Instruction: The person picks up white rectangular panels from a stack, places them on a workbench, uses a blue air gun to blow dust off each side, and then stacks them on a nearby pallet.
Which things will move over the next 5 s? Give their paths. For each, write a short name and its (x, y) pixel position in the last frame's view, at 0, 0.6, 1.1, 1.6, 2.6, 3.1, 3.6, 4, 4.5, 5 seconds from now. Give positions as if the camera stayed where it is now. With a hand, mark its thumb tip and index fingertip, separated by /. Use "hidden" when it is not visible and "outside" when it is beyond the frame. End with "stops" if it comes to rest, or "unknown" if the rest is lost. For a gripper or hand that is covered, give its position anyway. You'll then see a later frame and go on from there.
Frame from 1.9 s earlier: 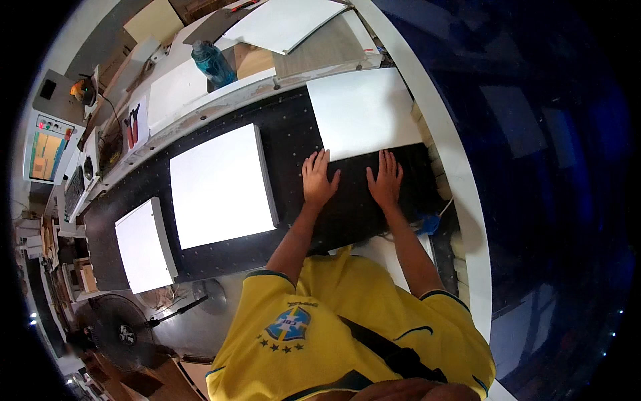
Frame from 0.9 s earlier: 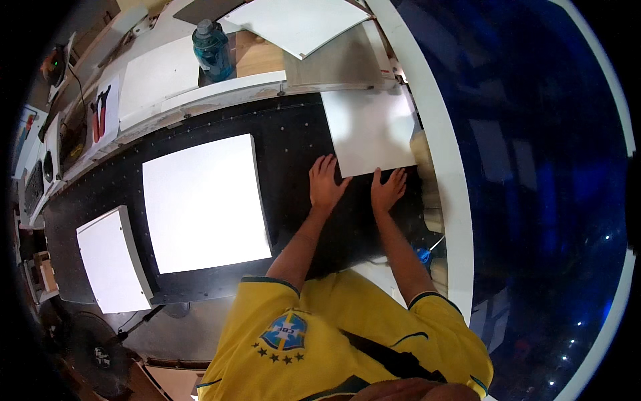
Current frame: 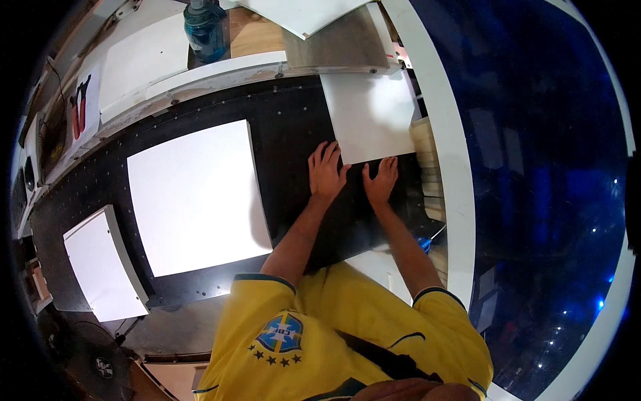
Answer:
white panel with drilled holes: (371, 116) (369, 115) (372, 119) (386, 123) (386, 123) (386, 123) (386, 123) hidden hidden hidden
left hand: (348, 164)/(339, 147) (345, 163)/(338, 149) (347, 162)/(342, 151) (357, 240)/(353, 236) (318, 307)/(315, 296) (320, 313)/(313, 308) (339, 315)/(337, 313) (344, 307)/(344, 304) (312, 325)/(314, 320) (306, 354)/(309, 349)
right hand: (366, 165)/(388, 155) (359, 171)/(376, 157) (356, 183)/(370, 165) (357, 255)/(354, 251) (427, 376)/(426, 374) (417, 372)/(416, 371) (373, 337)/(372, 334) (328, 348)/(327, 345) (264, 355)/(264, 351) (237, 348)/(236, 343)

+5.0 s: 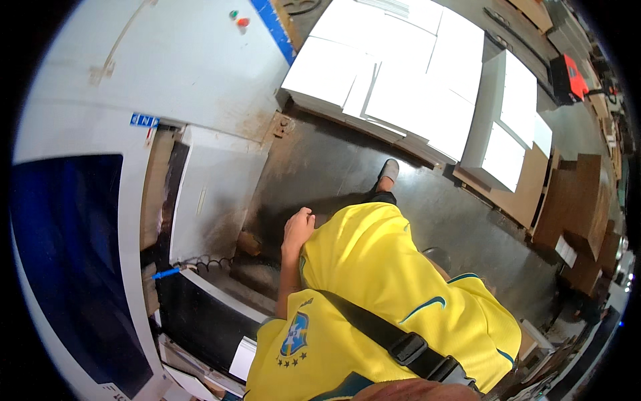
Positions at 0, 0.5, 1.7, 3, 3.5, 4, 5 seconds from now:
stack of white panels: (401, 100) (401, 100) (402, 100) (402, 117) (426, 96) (434, 89) (422, 111)
left hand: (313, 216)/(308, 212) (376, 178)/(370, 175) (371, 106)/(358, 114) (371, 127)/(359, 140) (382, 100)/(367, 121) (383, 86)/(378, 99) (386, 110)/(384, 125)
right hand: (399, 228)/(397, 227) (440, 178)/(436, 181) (425, 134)/(437, 139) (426, 150)/(431, 161) (452, 117)/(454, 139) (465, 110)/(461, 123) (452, 116)/(446, 129)

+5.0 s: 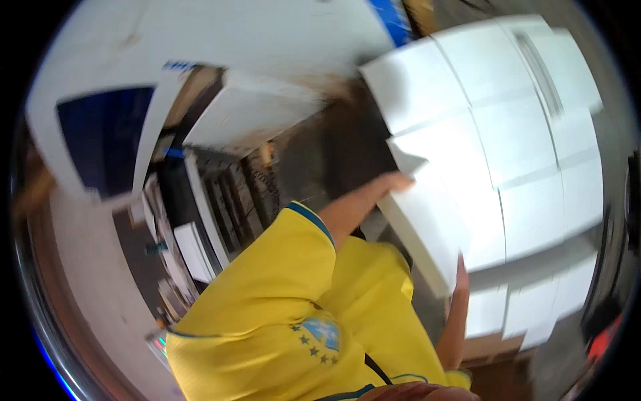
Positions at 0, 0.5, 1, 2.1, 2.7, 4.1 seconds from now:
stack of white panels: (433, 223) (398, 219) (269, 228) (188, 236) (186, 244) (195, 254)
left hand: (416, 182)/(405, 188) (340, 201)/(349, 200) (232, 246)/(240, 235) (187, 264)/(193, 264) (188, 266)/(194, 270) (200, 279)/(208, 274)
right hand: (462, 252)/(449, 250) (451, 243)/(460, 238) (316, 227)/(352, 205) (188, 202)/(192, 196) (180, 216)/(186, 211) (183, 232)/(188, 225)

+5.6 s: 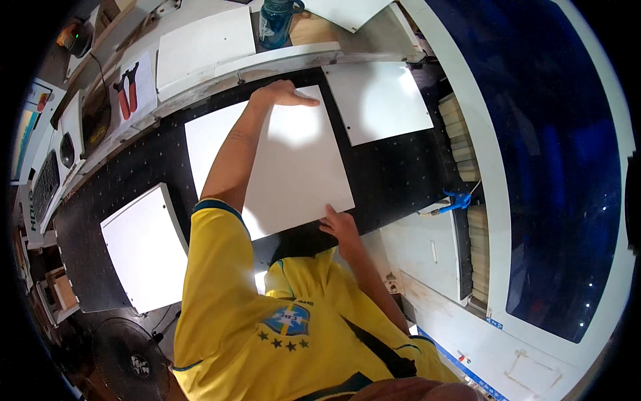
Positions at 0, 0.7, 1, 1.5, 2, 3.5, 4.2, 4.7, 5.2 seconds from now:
white panel with drilled holes: (378, 100) (378, 100) (378, 100) (378, 100) (378, 100) (378, 100) (378, 100) (381, 100) (391, 124)
blue air gun: (458, 202) (458, 202) (458, 202) (458, 202) (458, 202) (458, 202) (458, 202) (457, 191) (448, 170)
left hand: (316, 106)/(289, 99) (306, 90)/(300, 103) (310, 98)/(293, 102) (243, 109)/(230, 104) (233, 106)/(220, 97) (187, 196)/(209, 179) (274, 163)/(263, 148) (384, 140)/(383, 120) (395, 171)/(400, 154)
right hand: (327, 204)/(323, 211) (314, 198)/(316, 197) (313, 197)/(316, 198) (235, 239)/(245, 218) (216, 244)/(232, 224) (345, 156)/(319, 158) (447, 219)/(448, 217) (448, 189)/(440, 188) (438, 168)/(435, 180)

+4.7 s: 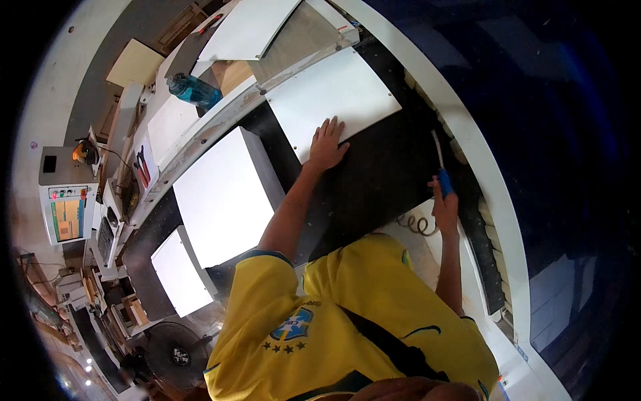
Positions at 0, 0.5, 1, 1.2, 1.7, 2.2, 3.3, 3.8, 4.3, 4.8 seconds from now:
white panel with drilled holes: (334, 102) (345, 126) (347, 158) (367, 164) (380, 152) (385, 139) (368, 135) (357, 141) (349, 131) (348, 137)
blue air gun: (445, 182) (426, 157) (403, 136) (396, 160) (384, 172) (376, 188) (431, 211) (395, 177) (454, 172) (442, 192)
left hand: (348, 144)/(341, 123) (366, 175)/(366, 155) (366, 215)/(374, 199) (370, 224)/(378, 209) (376, 211)/(383, 193) (379, 192)/(381, 170) (362, 185)/(360, 165) (358, 199)/(355, 180) (346, 185)/(342, 170) (346, 193)/(341, 178)
right hand: (436, 182)/(432, 182) (418, 158)/(422, 172) (397, 141)/(408, 155) (390, 164)/(400, 178) (379, 175)/(390, 183) (373, 188)/(386, 192) (420, 212)/(429, 226) (384, 183)/(397, 193) (442, 167)/(438, 179) (424, 214)/(432, 211)

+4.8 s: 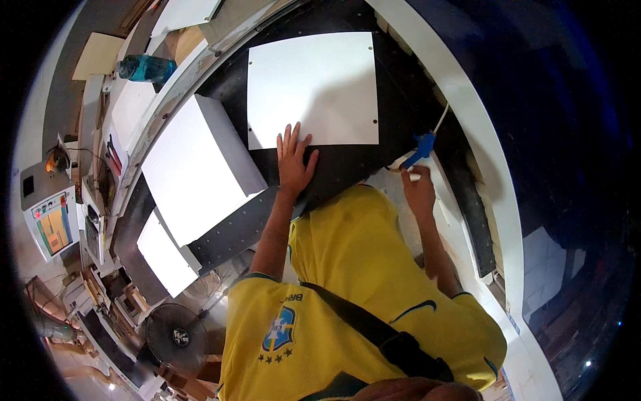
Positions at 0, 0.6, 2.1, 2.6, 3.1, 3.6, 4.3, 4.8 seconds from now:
white panel with drilled holes: (314, 89) (326, 111) (176, 207) (153, 264) (166, 257) stops
plain white panel: hidden hidden hidden (199, 167) (199, 167) (198, 168) (244, 174) (227, 166)
left hand: (315, 150)/(309, 135) (317, 174)/(314, 161) (172, 244)/(180, 227) (153, 280)/(158, 271) (172, 280)/(179, 278) (187, 234)/(185, 230) (223, 248)/(224, 238) (191, 237)/(178, 215)
right hand: (405, 170)/(413, 166) (382, 177)/(379, 187) (322, 172)/(322, 177) (283, 195)/(286, 186) (280, 177)/(283, 159) (264, 171)/(259, 158) (323, 166)/(322, 165) (314, 175)/(317, 167)

